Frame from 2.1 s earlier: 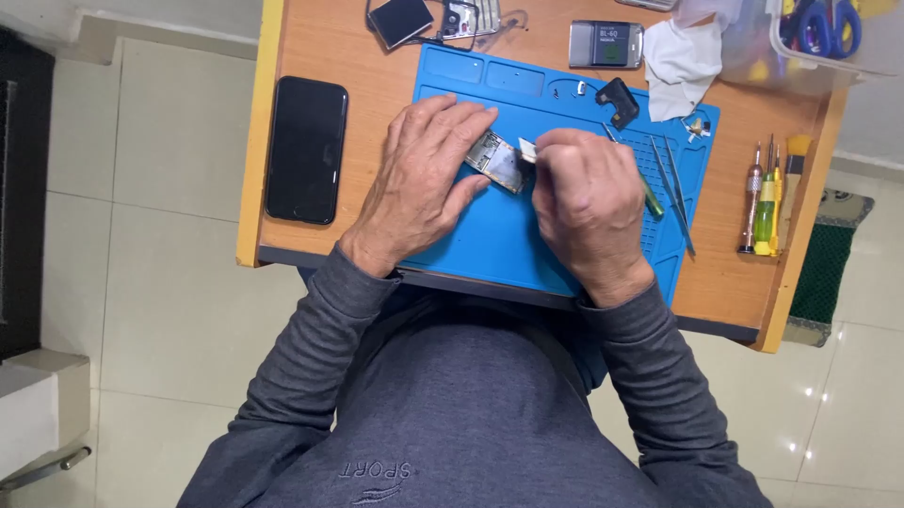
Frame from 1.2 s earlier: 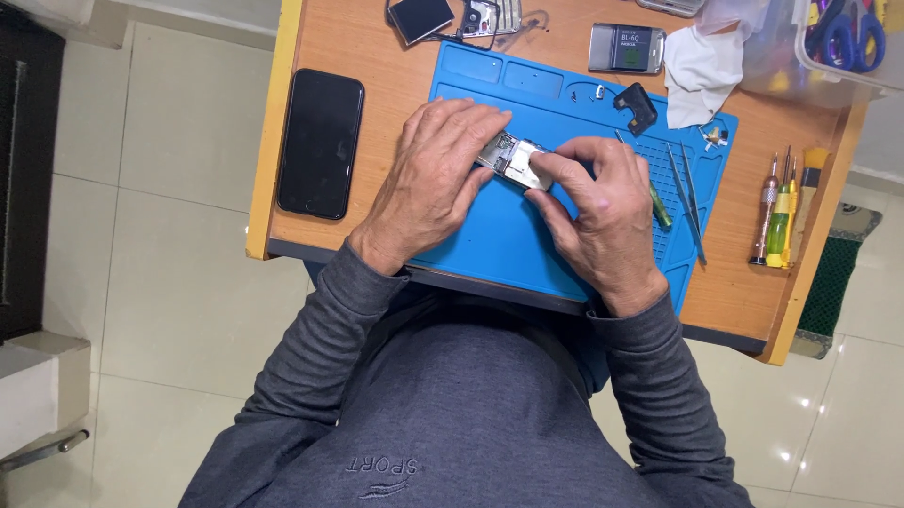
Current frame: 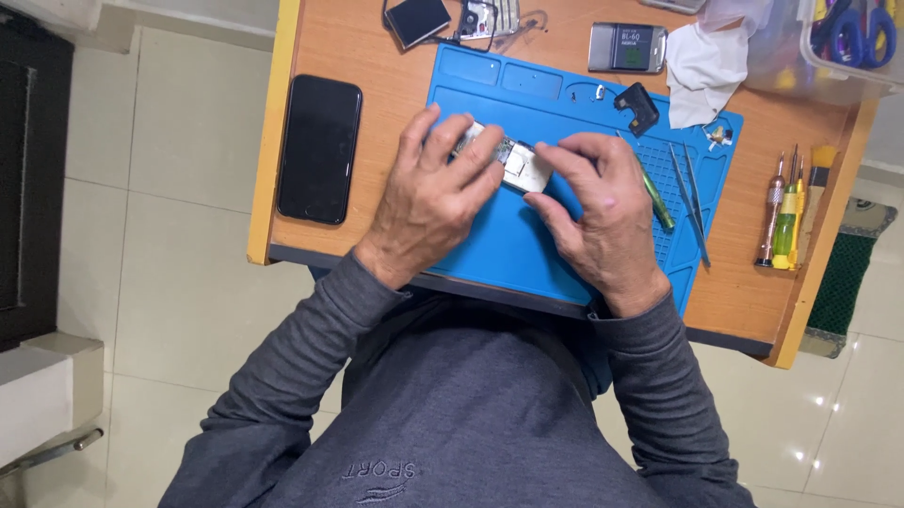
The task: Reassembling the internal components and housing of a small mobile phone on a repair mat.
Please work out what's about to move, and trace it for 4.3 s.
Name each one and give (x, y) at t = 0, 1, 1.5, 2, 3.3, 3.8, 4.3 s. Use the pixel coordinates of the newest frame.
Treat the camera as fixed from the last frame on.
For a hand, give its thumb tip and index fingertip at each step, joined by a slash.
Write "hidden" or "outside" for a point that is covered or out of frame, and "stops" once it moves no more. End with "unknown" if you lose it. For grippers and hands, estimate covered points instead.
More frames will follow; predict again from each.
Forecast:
small phone chassis with circuit board: (506, 158) (510, 161) (517, 178) (529, 175) (520, 131) (523, 136) (509, 122)
white keypad membrane plate: (528, 169) (529, 170) (540, 172) (552, 175) (537, 102) (542, 107) (523, 85)
tiny silver phone component: (599, 92) (599, 92) (599, 92) (599, 92) (603, 91) (586, 97) (566, 104)
left hand: (495, 167)/(500, 169) (525, 181)/(500, 144) (527, 189)/(501, 173) (542, 186)/(524, 154) (541, 98)/(537, 107) (552, 107)/(548, 112) (552, 105)/(541, 88)
right hand: (527, 186)/(539, 145) (525, 186)/(541, 158) (538, 183)/(544, 171) (564, 169)/(571, 167) (601, 94)/(617, 82) (618, 78)/(625, 82) (570, 102)/(568, 104)

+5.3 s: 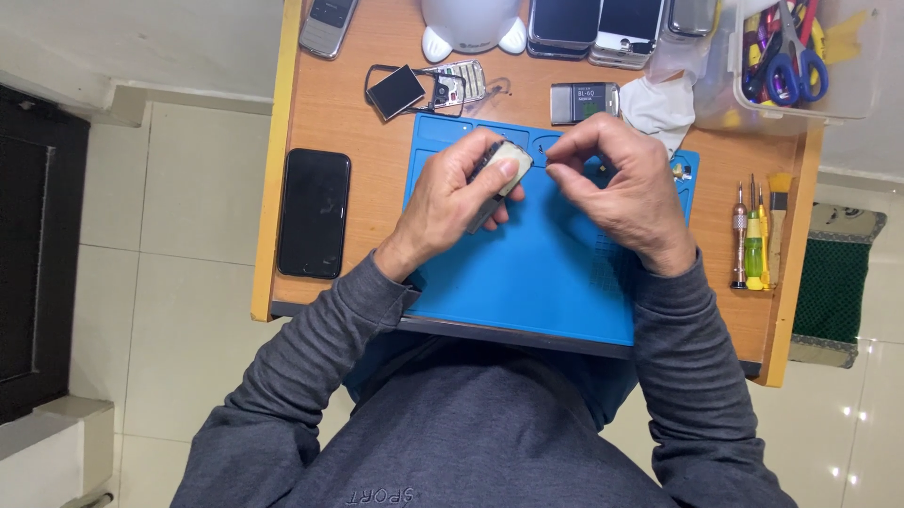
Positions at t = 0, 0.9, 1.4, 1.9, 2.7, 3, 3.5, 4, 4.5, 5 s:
small phone chassis with circuit board: (496, 179) (504, 180) (508, 178) (512, 181) (507, 184) (508, 188) (510, 186) (519, 182) (509, 187) (513, 195)
white keypad membrane plate: (510, 162) (513, 173) (515, 179) (519, 181) hidden hidden hidden hidden (521, 193) (527, 203)
left hand: (513, 163)/(521, 170) (525, 175)/(519, 193) (514, 168)/(516, 190) (516, 168)/(521, 190) (524, 176)/(510, 203) (526, 181)/(504, 205) (521, 182)/(509, 204) (523, 186)/(511, 203) (520, 174)/(502, 205) (524, 188)/(505, 214)
right hand: (550, 166)/(549, 152) (534, 169)/(535, 164) (531, 163)/(526, 158) (533, 168)/(533, 160) (534, 182)/(528, 167) (541, 177)/(528, 177) (534, 173)/(529, 170) (536, 167)/(531, 179) (537, 174)/(524, 175) (538, 182)/(527, 187)

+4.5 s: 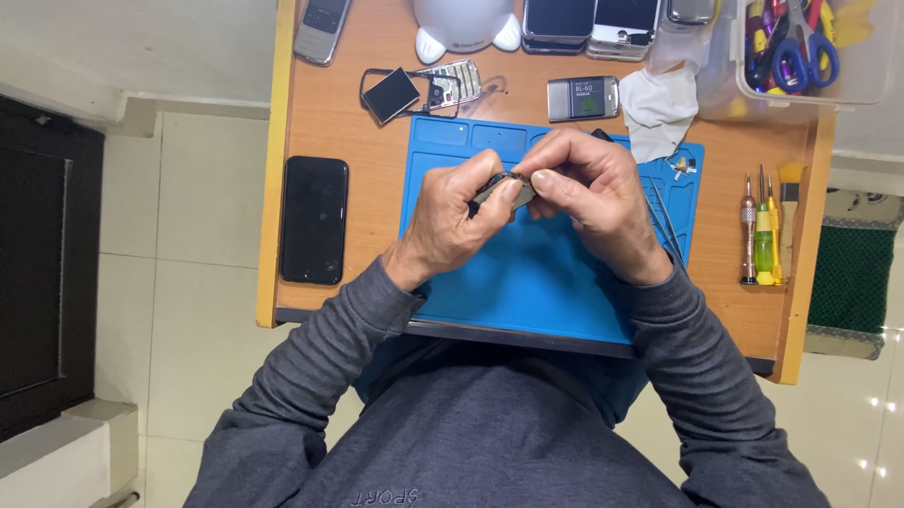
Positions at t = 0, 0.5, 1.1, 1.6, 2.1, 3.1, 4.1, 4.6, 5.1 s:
white keypad membrane plate: (517, 193) (523, 204) (521, 183) (515, 184) (516, 178) (509, 179) (513, 174) stops
left hand: (515, 175)/(499, 207) (520, 189)/(502, 215) (517, 170)/(514, 201) (518, 172)/(508, 197) (513, 165)/(510, 198) (511, 155)/(509, 194) (513, 171)/(519, 188) stops
right hand: (533, 174)/(520, 175) (534, 182)/(523, 187) (530, 159)/(525, 165) (527, 167)/(521, 166) (537, 163)/(517, 161) (527, 177)/(520, 156) (531, 159)/(532, 154) (533, 161)/(540, 156) (532, 166)/(530, 146)

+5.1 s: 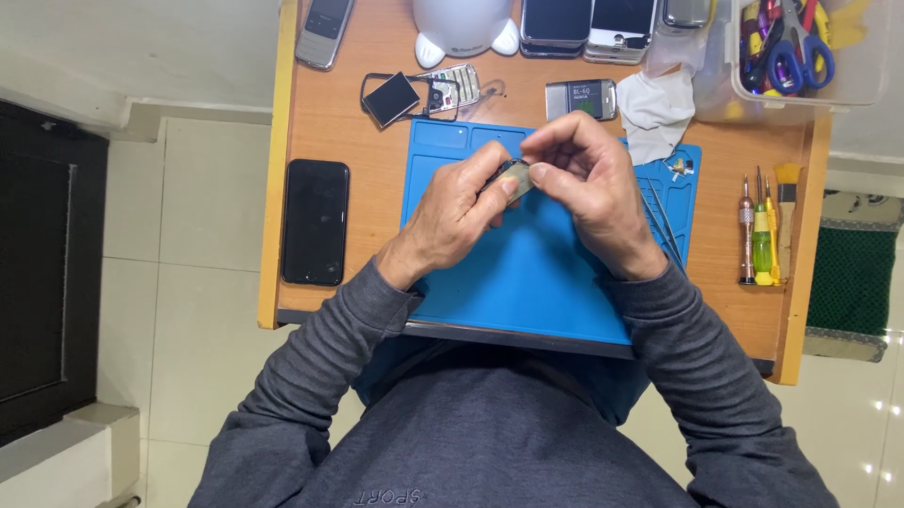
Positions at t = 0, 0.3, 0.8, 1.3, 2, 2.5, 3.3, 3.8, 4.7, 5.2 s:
left hand: (514, 175)/(511, 192) (518, 179)/(513, 195) (517, 184)/(512, 204) (518, 183)/(514, 202) (523, 192)/(516, 206) (513, 177)/(517, 194) (515, 179)/(512, 190) stops
right hand: (529, 168)/(527, 148) (532, 165)/(523, 157) (529, 174)/(527, 172) (532, 179)/(529, 169) (536, 178)/(529, 172) (537, 158)/(538, 150) (537, 166)/(544, 147) (537, 165)/(535, 156) stops

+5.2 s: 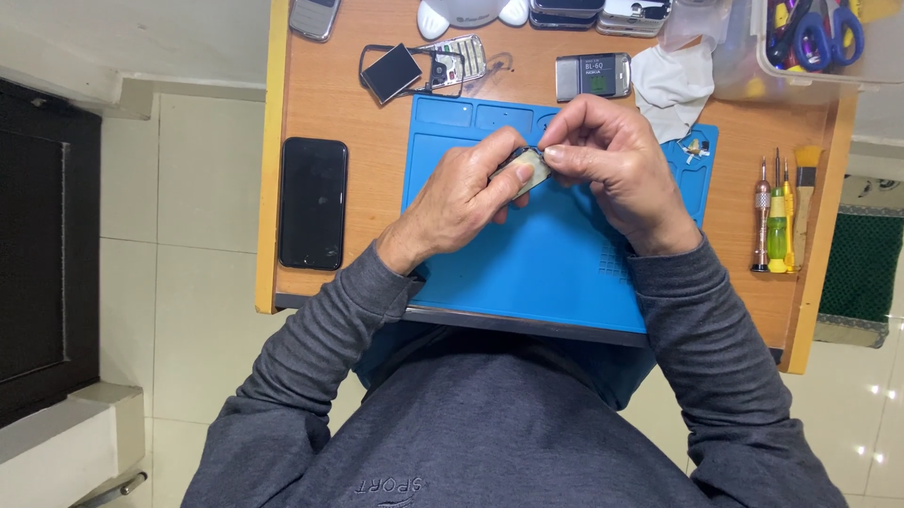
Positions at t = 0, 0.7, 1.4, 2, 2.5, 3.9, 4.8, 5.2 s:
small phone chassis with circuit board: (521, 171) (515, 171) (511, 173) (509, 174) (512, 198) (503, 199) (493, 211) (490, 215)
white keypad membrane plate: (530, 169) (523, 168) (520, 170) (518, 176) hidden (532, 211) (494, 244) (488, 246)
left hand: (529, 165)/(528, 181) (528, 163)/(525, 180) (529, 159)/(520, 187) (526, 162)/(511, 188) (536, 194)/(502, 207) (500, 219)/(485, 178) (478, 201)/(484, 150) (474, 203)/(480, 153)
right hand: (543, 151)/(543, 141) (536, 142)/(528, 149) (543, 156)/(535, 153) (542, 170)/(534, 162) (530, 181)/(527, 195) (539, 222)/(553, 189) (493, 113)/(483, 88) (409, 92)/(378, 38)

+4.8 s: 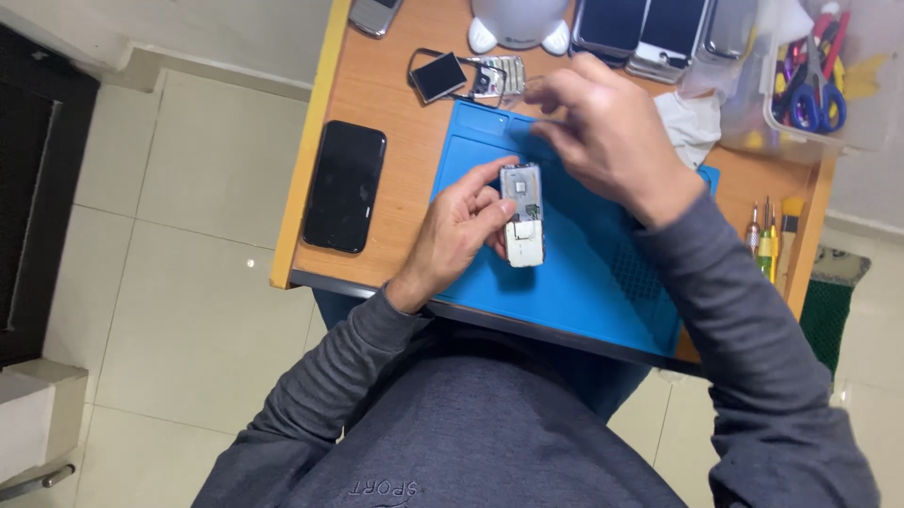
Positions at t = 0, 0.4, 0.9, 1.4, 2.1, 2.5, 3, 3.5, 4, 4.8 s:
small black LCD screen: (438, 78) (436, 77) (439, 83) (439, 81) (460, 67) (518, 101) (546, 166) (529, 143) (530, 162) (534, 173)
dark-framed eyeglasses: (477, 83) (477, 83) (477, 83) (477, 83) (450, 111) (477, 111) stops
left hand: (513, 203)/(520, 159) (509, 203)/(516, 160) (509, 206)/(521, 166) (511, 207)/(522, 168) (515, 209)/(525, 166) (512, 202)/(513, 153) (515, 177)/(520, 134) (522, 172)/(515, 150) (524, 173)/(508, 172) (528, 180)/(514, 175)
right hand: (535, 125)/(531, 101) (455, 97)/(438, 44) (447, 99)/(432, 54) (438, 108)/(414, 64) (455, 95)/(444, 52) (519, 127)/(494, 86) (547, 186)/(516, 157) (578, 157)/(570, 131) (536, 209)/(545, 187) (542, 214)/(540, 211)

